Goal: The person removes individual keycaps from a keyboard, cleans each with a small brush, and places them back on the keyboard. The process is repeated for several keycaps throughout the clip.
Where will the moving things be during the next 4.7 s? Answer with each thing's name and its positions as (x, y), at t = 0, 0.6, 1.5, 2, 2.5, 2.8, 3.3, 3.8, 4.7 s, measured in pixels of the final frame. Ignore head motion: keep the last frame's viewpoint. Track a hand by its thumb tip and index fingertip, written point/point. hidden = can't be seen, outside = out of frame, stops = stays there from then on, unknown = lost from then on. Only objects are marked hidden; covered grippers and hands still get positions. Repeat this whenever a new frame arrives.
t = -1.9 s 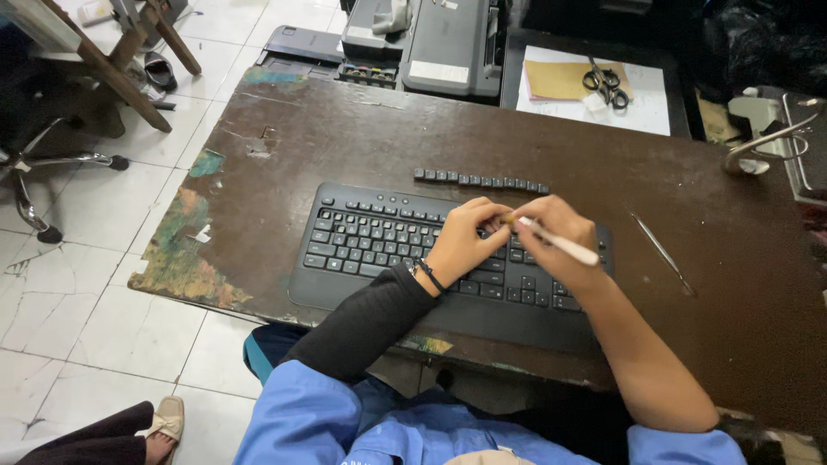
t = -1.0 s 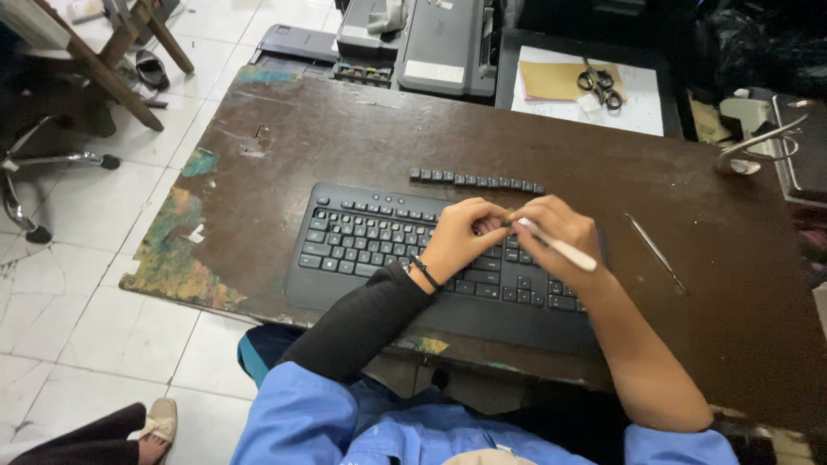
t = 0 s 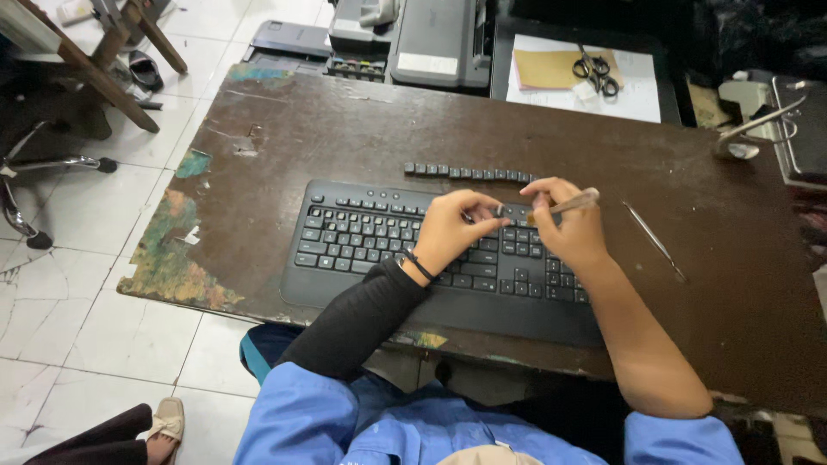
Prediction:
small brush with pale handle: (563, 207) (532, 198) (491, 198) (479, 217) (471, 219) (467, 229) (478, 209) (546, 171) (595, 210)
black keycap: (500, 212) (499, 207) (467, 219) (464, 226) (465, 227) hidden hidden hidden hidden
black keycap: (531, 178) (531, 178) (531, 178) (531, 178) (531, 178) (531, 178) (531, 178) (547, 182) (503, 207)
left hand: (501, 223)/(500, 206) (495, 215)/(508, 194) (459, 226)/(467, 210) (439, 240)/(458, 227) (446, 254)/(465, 231) (448, 246)/(465, 229) (447, 251)/(467, 229) (465, 251)/(468, 233) (507, 217)/(510, 193)
right hand: (537, 194)/(525, 193) (504, 217)/(508, 208) (477, 228)/(475, 214) (475, 236)/(474, 227) (474, 233)/(474, 229) (471, 241)/(483, 241) (494, 230)/(489, 231) (535, 197)/(540, 169) (577, 195)/(539, 195)

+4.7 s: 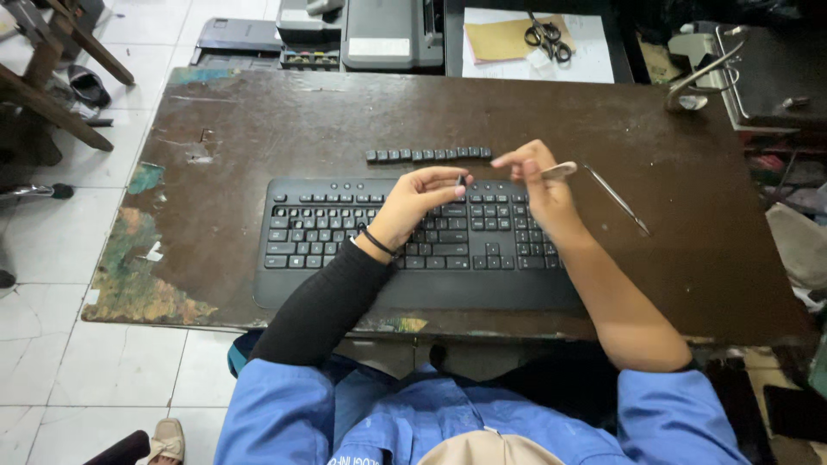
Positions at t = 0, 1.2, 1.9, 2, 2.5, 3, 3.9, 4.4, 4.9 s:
small brush with pale handle: (549, 173) (529, 189) (531, 191) (538, 184) (542, 180) (543, 186) (521, 198) stops
black keycap: (463, 181) (476, 207) (477, 212) (480, 210) (478, 207) (474, 195) (458, 186) (460, 175) (458, 179)
left hand: (467, 191)/(468, 167) (482, 221)/(482, 197) (482, 226)/(485, 202) (484, 223)/(485, 199) (485, 219)/(485, 196) (479, 204)/(477, 183) (461, 188)/(463, 175) (458, 184)/(462, 162) (458, 182)/(465, 163)
right hand: (529, 160)/(496, 165) (482, 201)/(485, 212) (488, 204)/(490, 214) (494, 189)/(494, 198) (500, 190)/(516, 185) (500, 185)/(514, 182) (494, 206)/(488, 197) (495, 193)/(491, 188) (496, 198)/(490, 190)

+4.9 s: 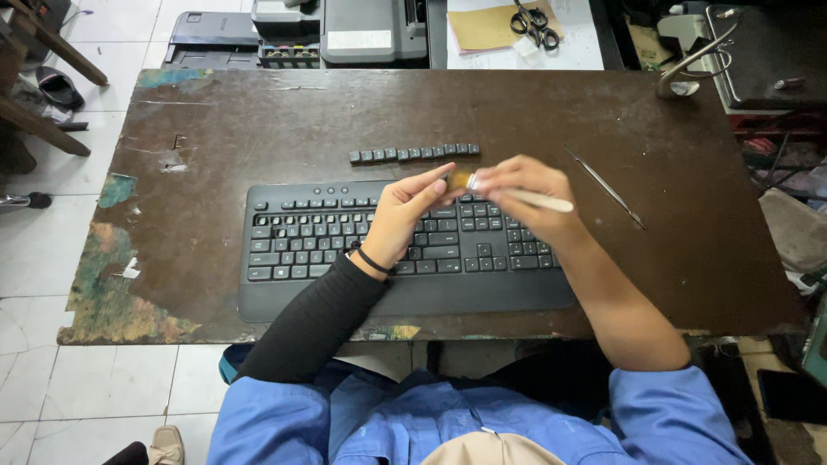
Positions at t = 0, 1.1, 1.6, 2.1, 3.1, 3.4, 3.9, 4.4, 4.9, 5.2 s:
small brush with pale handle: (512, 192) (504, 201) (505, 197) (506, 192) (497, 204) (506, 195) (505, 204) (510, 197) (504, 201) (517, 191)
left hand: (446, 182)/(452, 162) (444, 179)/(452, 161) (442, 178)/(452, 159) (443, 177)/(453, 160) (442, 190)/(446, 160) (449, 191)/(449, 171) (444, 196)/(450, 176) stops
right hand: (485, 199)/(479, 191) (481, 205)/(474, 201) (480, 204)/(476, 199) (483, 195)/(478, 190) (472, 210)/(465, 206) (482, 194)/(473, 189) (480, 203)/(473, 203) (487, 190)/(478, 187) (482, 191)/(474, 189) (504, 178)/(490, 176)

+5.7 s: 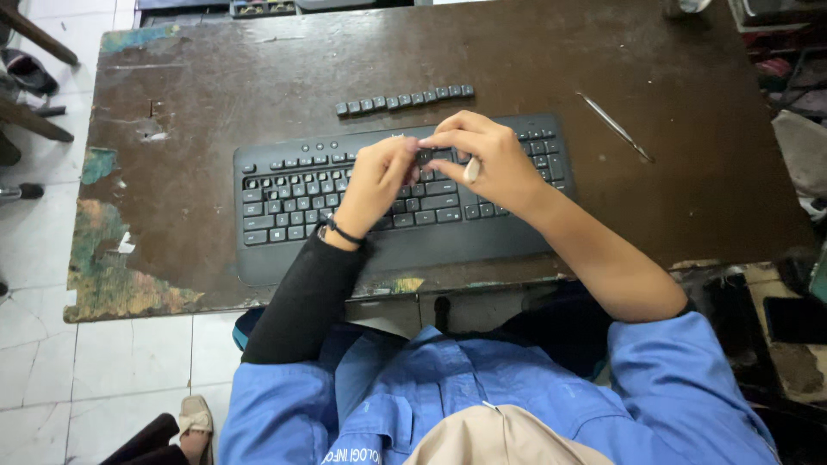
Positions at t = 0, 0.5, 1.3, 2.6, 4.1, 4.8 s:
small brush with pale handle: (473, 168) (438, 145) (429, 146) (418, 155) (494, 158) (516, 133)
black keycap: (424, 155) (398, 147) (393, 150) hidden hidden hidden
black keycap: (468, 90) (468, 90) (468, 90) (468, 90) (447, 139) (451, 152)
left hand: (412, 142)/(419, 169) (387, 153)/(387, 134) (388, 155)/(384, 145) (386, 186)/(405, 169) (446, 148)/(446, 119) (453, 167)/(449, 138)
right hand: (429, 160)/(424, 145) (410, 150)/(399, 141) (397, 156)/(393, 142) (411, 167)/(413, 162) (444, 149)/(437, 123) (536, 108)/(482, 140)

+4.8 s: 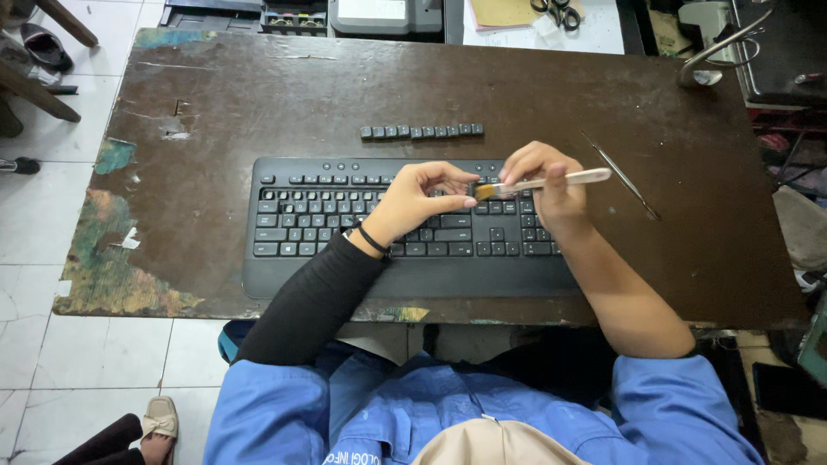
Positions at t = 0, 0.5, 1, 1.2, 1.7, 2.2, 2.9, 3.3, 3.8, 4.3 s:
small brush with pale handle: (543, 183) (541, 191) (541, 185) (542, 184) (538, 189) (541, 185) (535, 187) (530, 191) (537, 179) (514, 193)
black keycap: (472, 190) (468, 197) (472, 195) (473, 195) (473, 193) (472, 193) (471, 194) (473, 197) (463, 177) (455, 173)
left hand: (475, 207)/(474, 178) (479, 216)/(481, 188) (476, 212)/(476, 186) (475, 211)/(477, 184) (475, 207)/(474, 182) (476, 209)/(476, 182) (475, 208)/(474, 182) (474, 213)/(475, 187) (467, 191)/(468, 161) (455, 186)/(460, 159)
right hand: (567, 164)/(507, 184) (557, 168)/(509, 197) (531, 154)/(507, 186) (530, 155)/(508, 184) (514, 169)/(499, 202) (532, 163)/(506, 192) (516, 162)/(502, 187) (507, 168)/(497, 197) (529, 152)/(508, 168) (484, 178)/(488, 193)

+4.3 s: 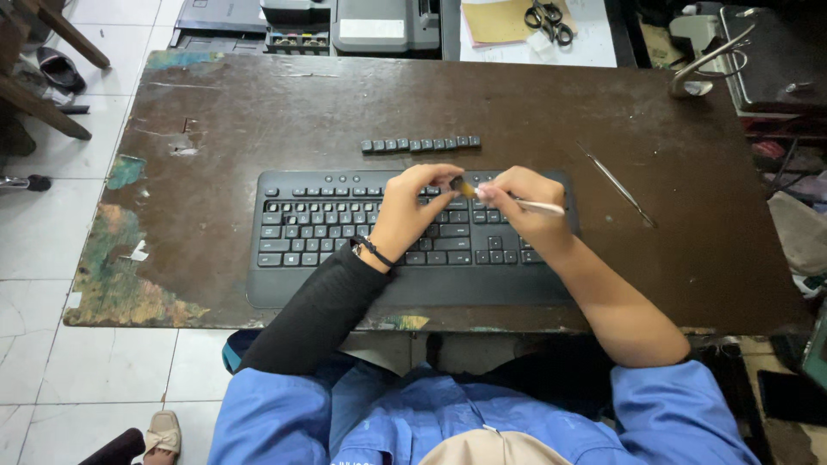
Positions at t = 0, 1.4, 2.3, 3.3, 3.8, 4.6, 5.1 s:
small brush with pale handle: (513, 201) (531, 196) (463, 190) (428, 186) (437, 192) (438, 190) (441, 197)
black keycap: (456, 183) (459, 184) (429, 190) (403, 201) hidden hidden hidden
left hand: (455, 196)/(460, 170) (457, 178)/(464, 188) (426, 200)/(436, 199) (394, 224)/(404, 205) (399, 226)/(403, 207) stops
right hand: (483, 187)/(488, 202) (508, 172)/(489, 157) (434, 198)/(431, 185) (412, 201)/(406, 192) (418, 205)/(418, 199) (417, 202)/(415, 197) (420, 205)/(419, 204)

